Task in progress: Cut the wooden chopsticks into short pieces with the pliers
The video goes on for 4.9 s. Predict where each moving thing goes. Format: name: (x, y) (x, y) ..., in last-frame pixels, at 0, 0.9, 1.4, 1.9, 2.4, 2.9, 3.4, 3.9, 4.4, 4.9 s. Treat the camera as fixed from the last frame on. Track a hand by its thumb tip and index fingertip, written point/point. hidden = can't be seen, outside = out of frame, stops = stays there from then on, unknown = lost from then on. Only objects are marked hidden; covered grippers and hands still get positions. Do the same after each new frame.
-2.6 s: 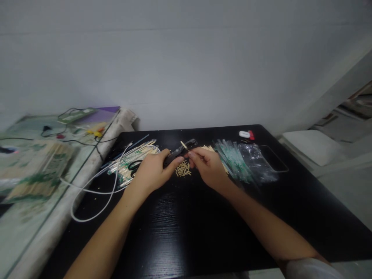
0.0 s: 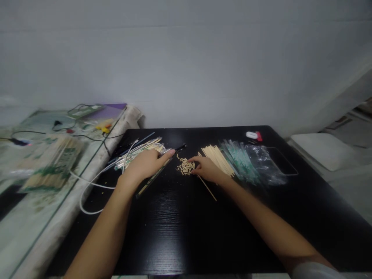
black pliers: (167, 154) (164, 155) (167, 160) (173, 159) (183, 156) (160, 185) (159, 194) stops
black and green scissors: (148, 161) (148, 161) (148, 161) (148, 161) (148, 161) (148, 161) (148, 161) (155, 158) (164, 155) (168, 167)
wooden chopstick: (203, 182) (204, 175) (205, 177) (209, 181) stops
clear and green chopstick wrapper: (152, 179) (152, 179) (153, 178) (170, 178) (196, 179) (212, 178) (214, 178) (216, 179) (220, 181) (220, 179)
left hand: (175, 151)/(158, 167) (165, 162)/(157, 164) (162, 168)/(161, 166) unknown
right hand: (192, 173)/(187, 164) (200, 164)/(197, 158) (203, 166)/(200, 162) (195, 161)/(195, 161) (192, 155)/(192, 155) (200, 152)/(197, 136) (198, 159)/(191, 145) (198, 165)/(187, 151) (199, 164)/(189, 151) (201, 163)/(190, 147)

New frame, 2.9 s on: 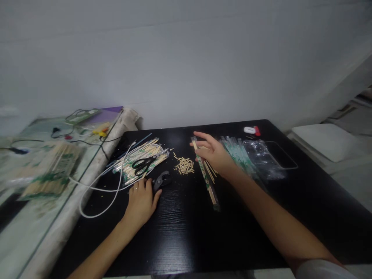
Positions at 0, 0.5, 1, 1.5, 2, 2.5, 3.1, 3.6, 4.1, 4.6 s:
black pliers: (156, 186) (154, 195) stops
black and green scissors: (144, 164) (144, 164) (147, 160) (149, 157) (152, 169) (158, 170) (157, 170) (155, 170) (142, 160) (133, 164)
clear and green chopstick wrapper: (206, 176) (206, 177) (208, 177) (213, 179) (213, 177) (209, 176) (207, 175) (208, 176) (204, 176) (199, 167)
left hand: (158, 188)/(152, 180) (156, 181)/(151, 175) (142, 166)/(143, 163) (147, 168)/(139, 166) (150, 181)/(143, 180) (155, 182)/(143, 185) (154, 181)/(142, 185) (150, 179)/(135, 182) (139, 166)/(137, 165) (186, 156)/(185, 156)
right hand: (195, 150)/(192, 135) (193, 158)/(185, 145) (192, 164)/(182, 150) (193, 163)/(183, 150) (196, 162)/(184, 146) (191, 165)/(181, 149) (191, 165)/(180, 150) (192, 165)/(181, 149) (190, 169)/(184, 146) (186, 162)/(186, 159)

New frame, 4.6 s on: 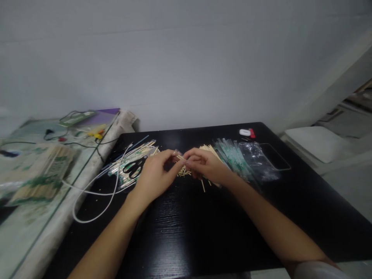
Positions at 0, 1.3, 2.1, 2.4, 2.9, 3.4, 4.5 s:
black pliers: (151, 198) (151, 198) (151, 198) (151, 198) (151, 198) (151, 198) (145, 209)
clear and green chopstick wrapper: (195, 170) (187, 164) (186, 163) (190, 162) (228, 159) (231, 161) hidden
wooden chopstick: hidden hidden hidden (169, 151) (169, 156) (178, 176) (201, 150)
wooden chopstick: hidden hidden hidden (169, 153) (168, 158) (178, 177) (189, 192)
left hand: (183, 159)/(181, 159) (177, 154)/(175, 157) (173, 153)/(173, 156) (151, 140)/(151, 144) (153, 141)/(151, 148) (173, 156)/(168, 162) (166, 198)/(166, 201)
right hand: (183, 165)/(183, 162) (185, 164)/(186, 169) (184, 164)/(184, 168) (189, 161)/(190, 165) (227, 146)/(222, 144) (182, 183)/(181, 180) (201, 150)/(189, 142)

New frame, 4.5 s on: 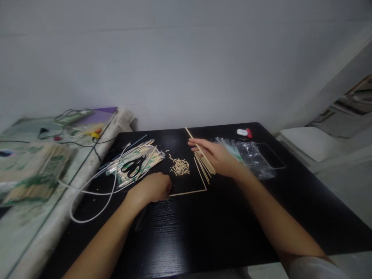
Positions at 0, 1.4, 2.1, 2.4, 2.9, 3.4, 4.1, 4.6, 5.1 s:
black pliers: (144, 208) (149, 195) (143, 185) (155, 162) (183, 149) (184, 151) stops
wooden chopstick: (199, 150) (211, 140) (213, 144) (210, 148) (211, 147) (209, 150) stops
left hand: (164, 197)/(165, 200) (161, 193)/(153, 179) (133, 200)/(132, 193) (149, 171)/(148, 164) (173, 162)/(173, 152) (172, 165)/(172, 159) (174, 165)/(173, 161) (170, 165)/(172, 162) (171, 165)/(173, 160)
right hand: (200, 150)/(187, 141) (208, 136)/(203, 133) (207, 138)/(201, 134) (203, 143)/(198, 140) (200, 144)/(201, 149) (198, 143)/(201, 152) (198, 145)/(202, 155) stops

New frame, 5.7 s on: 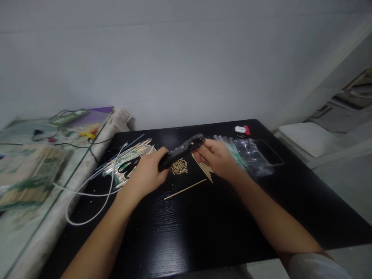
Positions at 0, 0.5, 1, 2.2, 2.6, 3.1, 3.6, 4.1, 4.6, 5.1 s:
black pliers: (178, 153) (177, 153) (178, 151) (178, 153) (177, 153) (172, 150) (167, 165) (164, 160) (165, 145) (163, 145)
wooden chopstick: (203, 152) (202, 152) (204, 151) (202, 153) (202, 153) (201, 157) (197, 160) (197, 160) (202, 153) (199, 156)
left hand: (167, 164)/(170, 160) (165, 164)/(167, 161) (167, 164)/(169, 158) (164, 166)/(168, 159) (163, 166)/(168, 158) (165, 162)/(165, 162) (157, 174)/(160, 168) (160, 167)/(158, 160) (175, 154)/(174, 152) (173, 155)/(172, 151)
right hand: (193, 143)/(197, 159) (193, 144)/(193, 155) (192, 146)/(195, 148) (192, 146)/(194, 152) (193, 146)/(193, 154) (190, 146)/(187, 151) (190, 159)/(183, 157) (187, 158)/(183, 156) (194, 147)/(189, 146) (190, 152)/(187, 155)

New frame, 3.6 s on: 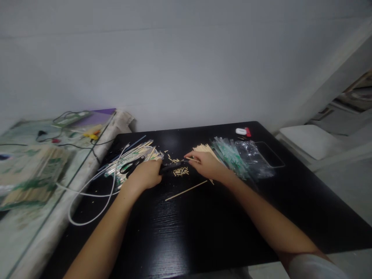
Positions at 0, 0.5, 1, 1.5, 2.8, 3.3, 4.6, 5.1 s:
black pliers: (169, 167) (165, 161) (167, 146) (164, 146) (156, 161) (156, 157) (171, 149) (178, 153)
wooden chopstick: (198, 161) (198, 162) (203, 155) (200, 158) (187, 187) (202, 159) (201, 154) (209, 150)
wooden chopstick: (186, 191) (186, 191) (186, 191) (186, 191) (186, 191) (186, 191) (198, 180) (198, 151)
left hand: (159, 175)/(161, 170) (161, 168)/(159, 161) (176, 155)/(175, 153) (175, 156)/(173, 152) (159, 167)/(149, 169) (159, 162)/(148, 165) (176, 163)/(171, 167) (179, 163)/(173, 160)
right hand: (191, 160)/(185, 158) (188, 160)/(184, 157) (195, 149)/(190, 148) (191, 154)/(188, 156) (179, 188)/(177, 191) (191, 155)/(193, 164) (189, 153)/(191, 160) (194, 147)/(198, 157)

